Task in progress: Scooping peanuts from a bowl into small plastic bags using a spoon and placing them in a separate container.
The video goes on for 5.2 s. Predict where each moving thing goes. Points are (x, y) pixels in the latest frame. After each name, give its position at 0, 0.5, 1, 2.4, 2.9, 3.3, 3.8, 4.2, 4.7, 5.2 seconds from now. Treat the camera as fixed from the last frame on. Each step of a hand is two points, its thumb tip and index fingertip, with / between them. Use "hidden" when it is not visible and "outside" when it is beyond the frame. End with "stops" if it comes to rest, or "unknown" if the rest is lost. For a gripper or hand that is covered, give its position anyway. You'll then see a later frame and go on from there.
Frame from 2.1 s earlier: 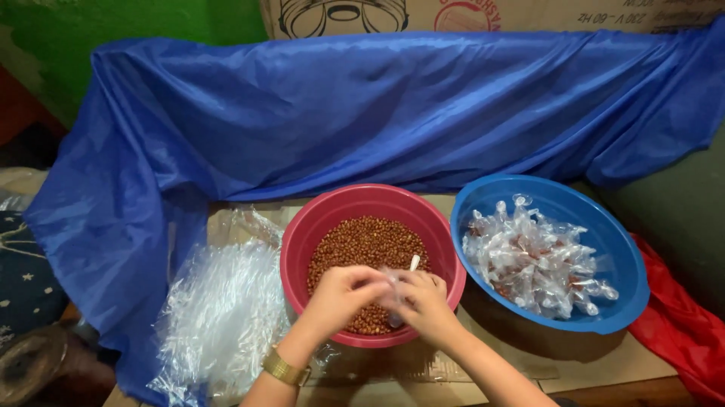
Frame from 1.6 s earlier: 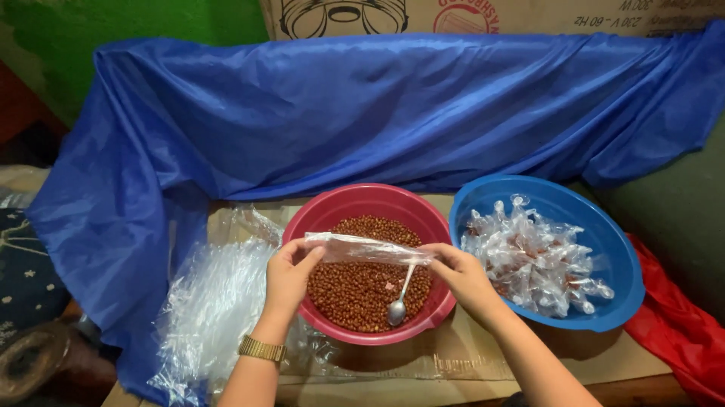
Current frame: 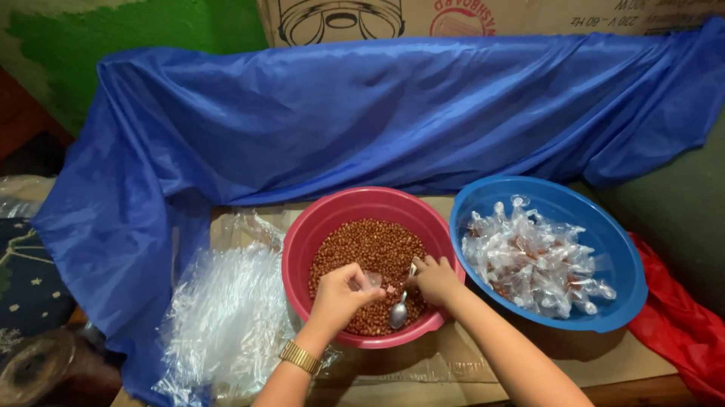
metal spoon: (402, 301) (392, 302) (399, 279) (398, 265) (401, 264) (399, 254) (409, 284) (406, 266) (394, 260) (389, 263)
small clear plastic bag: (369, 283) (341, 291) (337, 286) (366, 290) (377, 299) (379, 301) (364, 291) (360, 286) stops
left hand: (385, 293)/(364, 295) (344, 264)/(347, 255) (345, 264)/(347, 257) (354, 281)/(361, 275) (380, 296)/(381, 280) (384, 295)/(379, 277) (364, 283)/(360, 264) (359, 279)/(358, 264) (358, 290)/(365, 272) (373, 285)/(371, 273)
right hand: (421, 285)/(402, 282) (421, 280)/(411, 278) (423, 274)/(417, 275) (425, 264)/(422, 260) (428, 262)/(429, 264) (428, 254)/(433, 257) (431, 280)/(430, 291) (429, 262)/(430, 260) (417, 262)/(423, 257) (413, 265)/(419, 260)

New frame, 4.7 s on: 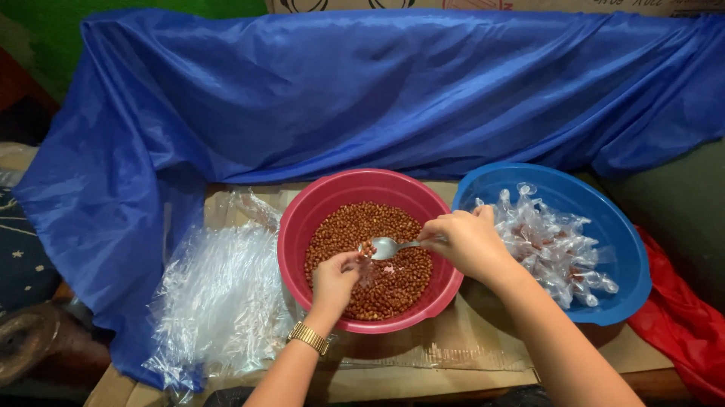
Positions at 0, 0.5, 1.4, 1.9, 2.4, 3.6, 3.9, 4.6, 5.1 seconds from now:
metal spoon: (400, 246) (394, 249) (405, 291) (393, 299) (390, 297) (407, 310) stops
small clear plastic bag: (362, 268) (364, 270) (357, 265) (363, 267) (367, 270) (385, 272) (385, 269) (381, 268) (385, 258)
left hand: (357, 274)/(365, 257) (373, 270)/(372, 258) (356, 254)/(348, 239) (355, 265)/(364, 247) (362, 267)/(367, 251) (384, 287)/(379, 252) (407, 289)/(390, 245) (407, 288)/(382, 238) (416, 285)/(406, 258)
right hand: (420, 248)/(426, 244) (416, 251)/(422, 246) (429, 299)/(423, 302) (408, 318)/(415, 317) (396, 314)/(419, 315) (396, 249)/(391, 247) (392, 250)/(386, 247) (397, 250)/(391, 252) (394, 236)/(390, 228)

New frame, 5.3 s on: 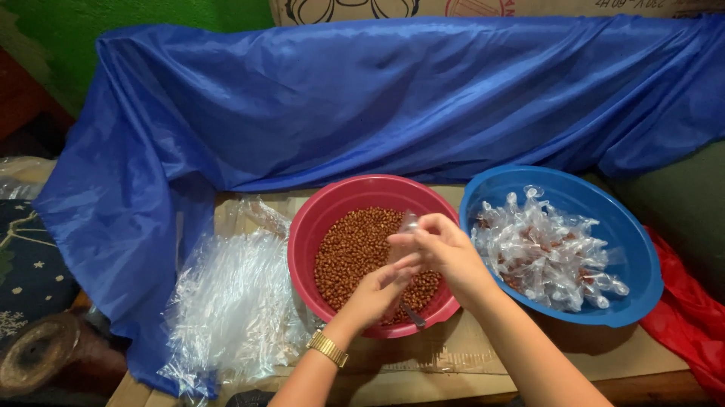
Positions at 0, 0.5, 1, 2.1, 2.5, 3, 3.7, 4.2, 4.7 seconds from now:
small clear plastic bag: (402, 249) (415, 255) (403, 263) (399, 292) (400, 285) (404, 262) (405, 258) (410, 251) (394, 254)
left hand: (411, 274)/(418, 276) (402, 266)/(422, 280) (396, 277)/(394, 299) (404, 296)/(406, 292) (396, 269)/(406, 263) (397, 263)/(410, 258) (395, 259)/(409, 251) (403, 259)/(408, 262) (397, 259)/(410, 258)
right hand: (416, 230)/(416, 227) (466, 228)/(456, 227) (416, 288)/(387, 247) (399, 280)/(397, 284) (402, 267)/(396, 262) (391, 267)/(404, 273) (393, 263)/(400, 270) (405, 263)/(411, 269) (408, 264)/(404, 266)

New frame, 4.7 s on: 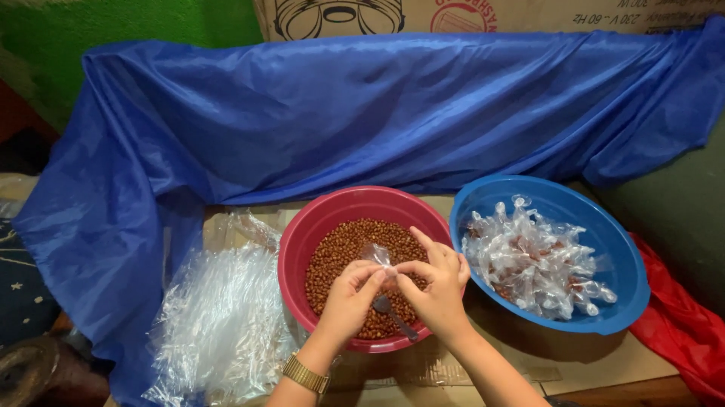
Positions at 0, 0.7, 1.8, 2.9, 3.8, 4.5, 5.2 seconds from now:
small clear plastic bag: (382, 267) (388, 273) (503, 250) hidden hidden hidden hidden
small clear plastic bag: hidden hidden hidden (236, 239) (238, 278) (371, 269) (376, 279)
left hand: (384, 272)/(397, 271) (394, 292)/(396, 274) (251, 312)/(233, 299) (234, 262)/(236, 257) (244, 285)/(236, 309) (361, 261)/(350, 268) (374, 270)/(365, 271)
right hand: (396, 277)/(391, 279) (392, 275)/(391, 276) (504, 235)/(516, 228) (473, 244)/(475, 245) (464, 248)/(468, 244) (431, 258)/(425, 247) (470, 231)/(478, 211)

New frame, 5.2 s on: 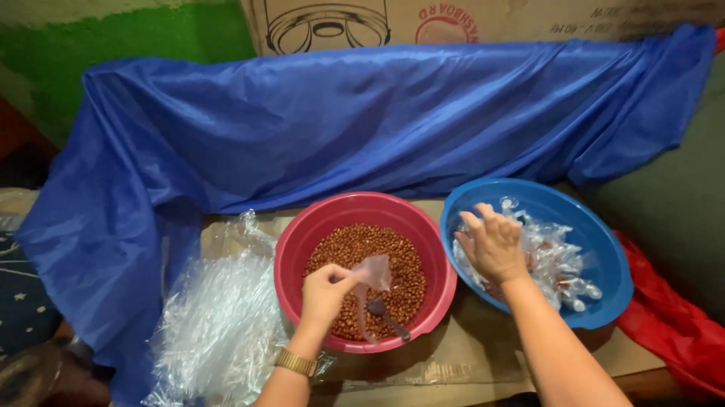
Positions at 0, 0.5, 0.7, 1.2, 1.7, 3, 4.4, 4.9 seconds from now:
metal spoon: (387, 318) (387, 318) (383, 316) (374, 312) (384, 300) (390, 259) (396, 296) (397, 278)
small clear plastic bag: (367, 283) (357, 274) (351, 276) (310, 294) (302, 282) (334, 261) (355, 282) (342, 272)
left hand: (364, 274)/(356, 276) (354, 270)/(362, 267) (352, 269)/(358, 261) (319, 257)/(307, 271) (300, 258)/(306, 249) (330, 264)/(335, 254) (341, 268)/(342, 255) (329, 258)/(329, 247)
right hand: (458, 233)/(464, 213) (376, 318)/(377, 289) (374, 323)/(374, 319) (378, 315)/(388, 315) (399, 303)/(396, 302) (444, 242)/(433, 241) (413, 279)/(408, 276) (437, 254)/(432, 257)

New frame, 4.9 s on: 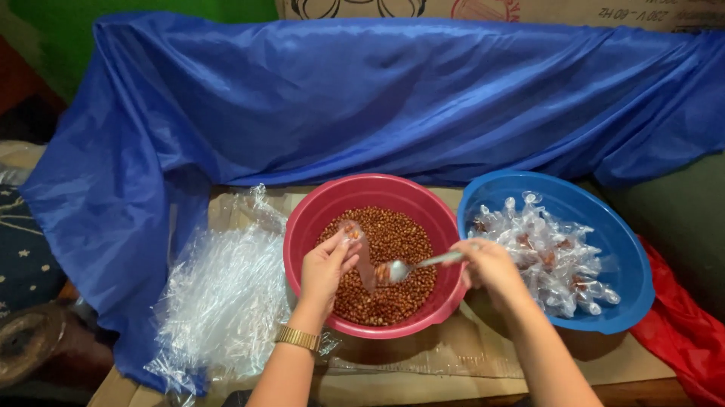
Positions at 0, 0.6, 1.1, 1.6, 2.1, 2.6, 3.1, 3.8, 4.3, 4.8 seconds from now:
metal spoon: (417, 266) (427, 243) (436, 268) (407, 296) (392, 306) stops
small clear plastic bag: (360, 256) (392, 272) (385, 265) (388, 265) (397, 276) (404, 282) (407, 265) (374, 313) (398, 288) (409, 289)
left hand: (348, 240)/(347, 228) (383, 262)/(388, 254) (369, 255)/(375, 243) (379, 258)/(387, 246) (393, 268)/(402, 256) (393, 271)/(399, 249) (414, 289)/(394, 244) (399, 292)/(398, 307) (416, 268)/(401, 286) (415, 290)/(400, 305)
right hand: (458, 245)/(452, 247) (474, 237)/(460, 234) (455, 255)/(449, 254) (426, 263)/(418, 253) (414, 264)/(408, 261) (418, 252)/(414, 246) (422, 247)/(415, 243) (396, 304)/(382, 269) (451, 271)/(418, 240) (420, 280)/(423, 300)

